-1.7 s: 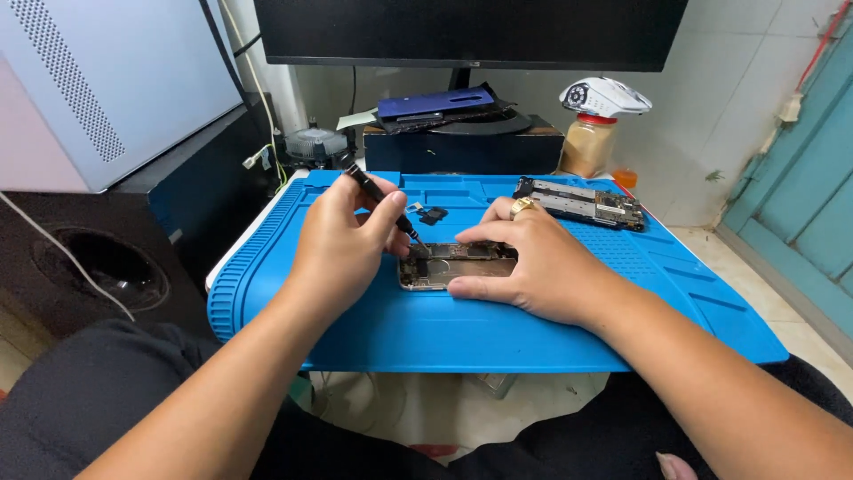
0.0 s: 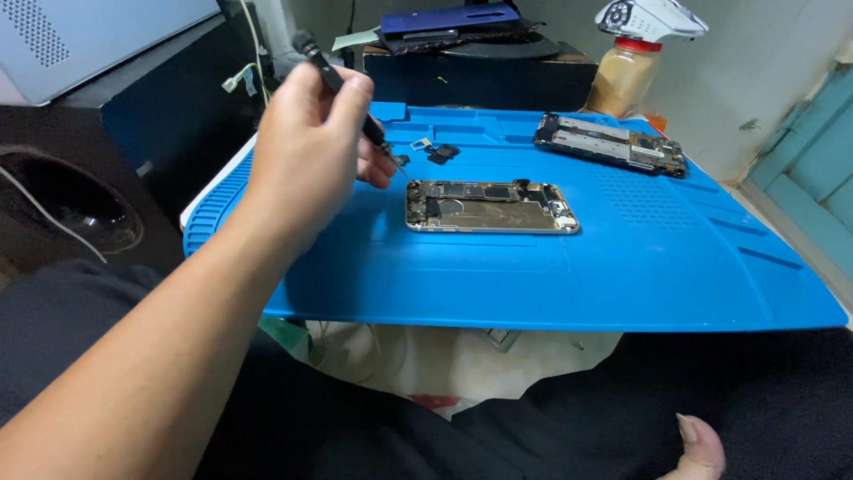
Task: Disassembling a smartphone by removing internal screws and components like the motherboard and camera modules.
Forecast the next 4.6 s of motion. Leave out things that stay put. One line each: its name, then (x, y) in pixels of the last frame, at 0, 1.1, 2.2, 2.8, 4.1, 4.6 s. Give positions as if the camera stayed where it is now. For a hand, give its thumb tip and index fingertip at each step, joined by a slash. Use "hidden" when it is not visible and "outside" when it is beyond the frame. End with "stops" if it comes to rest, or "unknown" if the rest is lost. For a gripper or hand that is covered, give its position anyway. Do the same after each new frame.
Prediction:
black precision screwdriver: (349, 104) (346, 125) (357, 126) (355, 124) (362, 129) (358, 123)
left hand: (362, 85)/(368, 95) (361, 99)/(367, 114) (369, 108)/(376, 111) stops

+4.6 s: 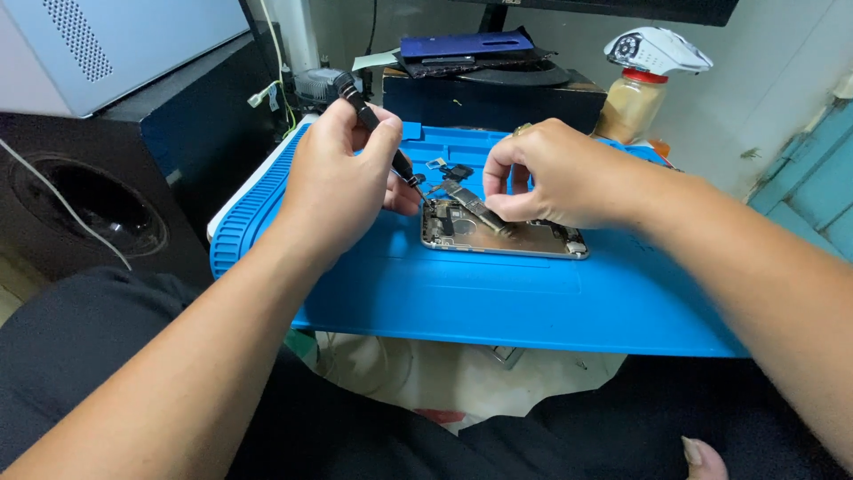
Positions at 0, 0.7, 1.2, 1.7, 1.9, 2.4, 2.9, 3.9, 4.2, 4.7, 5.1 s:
black precision screwdriver: (382, 139) (373, 130) (362, 124) (354, 121) (371, 128) (371, 124) (376, 126) (435, 164) (436, 160) (432, 156) (427, 183)
open smartphone chassis: (504, 231) (504, 231) (504, 231) (504, 231) (504, 231) (529, 226) (507, 212) stops
narrow phone motherboard: (476, 208) (460, 187) (426, 130) (444, 142) stops
left hand: (394, 125)/(400, 128) (385, 111)/(390, 125) (372, 103)/(377, 113) (364, 98)/(371, 111) (383, 107)/(387, 117) (384, 105)/(387, 115) (394, 131)/(396, 112) (452, 163)/(408, 80) (453, 166)/(409, 77) (450, 159)/(405, 68) (437, 191)/(397, 122)
right hand: (490, 201)/(490, 199) (467, 190)/(483, 204) (442, 133)/(447, 125) (454, 133)/(451, 119) (511, 172)/(504, 153) (532, 251)/(552, 202) (549, 185)/(538, 182) (534, 207)/(525, 209) (531, 208)/(523, 211) (532, 204)/(525, 205) (526, 223)/(519, 220)

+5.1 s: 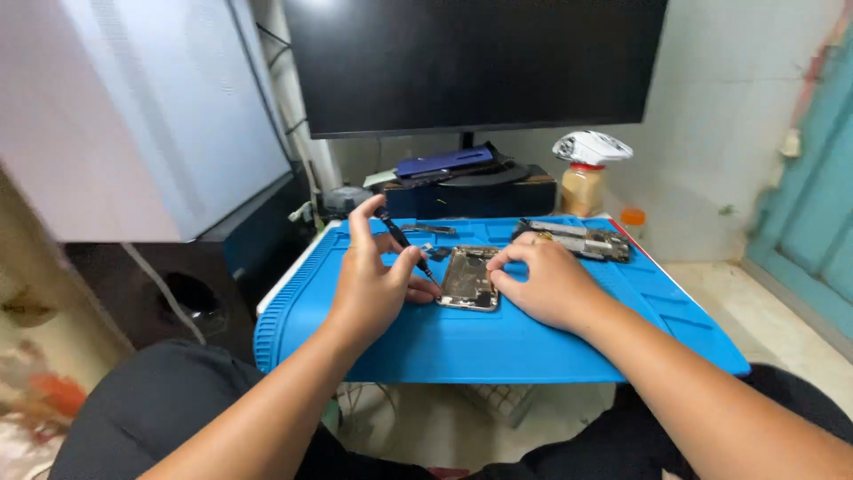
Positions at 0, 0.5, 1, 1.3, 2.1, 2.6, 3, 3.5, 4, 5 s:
black precision screwdriver: (407, 247) (403, 245) (428, 232) (426, 231) (423, 234) (422, 231) (407, 221) (381, 211) (391, 217) (432, 267)
open smartphone chassis: (471, 277) (471, 277) (471, 277) (471, 277) (471, 277) (471, 277) (471, 277) (485, 289) (481, 291) (485, 299)
left hand: (414, 253)/(381, 200) (411, 239)/(385, 189) (441, 240)/(419, 179) (440, 241)/(420, 178) (436, 241)/(411, 180) (433, 240)/(413, 176) (419, 225)/(391, 168) (392, 210)/(357, 163) (409, 220)/(372, 184) (451, 258)/(448, 269)
right hand: (495, 275)/(490, 273) (467, 279)/(463, 278) (489, 270)/(485, 270) (490, 269)/(487, 268) (490, 269)/(486, 267) (490, 269)/(485, 267) (495, 273)/(487, 262) (468, 265)/(499, 233) (511, 322)/(492, 258) (495, 309)/(497, 301)

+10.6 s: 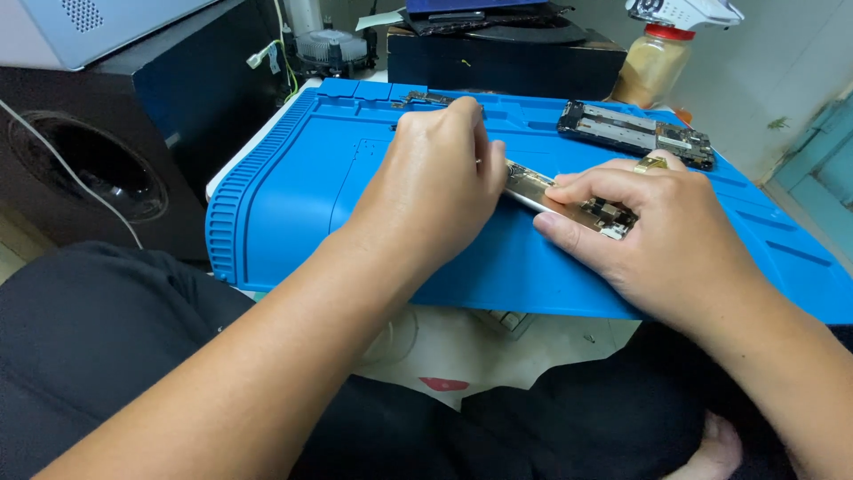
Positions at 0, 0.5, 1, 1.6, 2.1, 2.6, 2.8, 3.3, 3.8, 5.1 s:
black precision screwdriver: hidden hidden hidden hidden (416, 144) (413, 143) (411, 142) (407, 140) (466, 175) (305, 42)
left hand: (491, 144)/(476, 157) (492, 152)/(482, 151) (502, 163)/(484, 150) (498, 157)/(490, 167) (410, 143)/(429, 132) (421, 163)/(437, 163) (419, 159)/(417, 178) (423, 146)/(422, 136) (482, 172)/(484, 176) (311, 38)/(318, 52)
right hand: (541, 224)/(548, 207) (542, 224)/(547, 206) (543, 225)/(549, 205) (543, 224)/(548, 206) (539, 238)/(546, 209) (545, 226)/(534, 200) (544, 226)/(535, 198) (537, 219)/(542, 188) (511, 222)/(539, 174) (449, 122)/(458, 129)

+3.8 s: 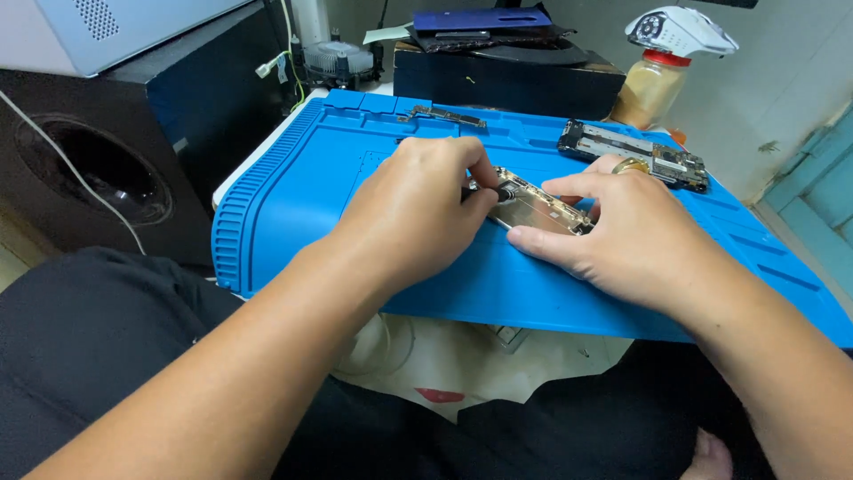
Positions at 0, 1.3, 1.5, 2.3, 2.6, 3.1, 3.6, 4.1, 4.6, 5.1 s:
black precision screwdriver: (468, 192) (314, 58) (291, 53) (349, 75) (435, 173) (462, 182) (463, 181) (465, 180) (478, 177) (480, 176)
left hand: (484, 190)/(486, 193) (321, 54)/(326, 67) (283, 46)/(300, 61) (359, 78)/(362, 76) (459, 167)/(462, 172) (475, 179)/(470, 183) (478, 178)/(470, 185) (478, 182)/(477, 177) (477, 175)/(467, 171) (485, 170)/(469, 160)
right hand: (510, 239)/(538, 192) (452, 139)/(461, 145) (389, 132)/(395, 130) (460, 102)/(456, 100) (531, 175)/(531, 189) (523, 176)/(530, 192) (523, 176)/(528, 191) (523, 175)/(527, 191) (534, 173)/(526, 178) (525, 175)/(527, 192)

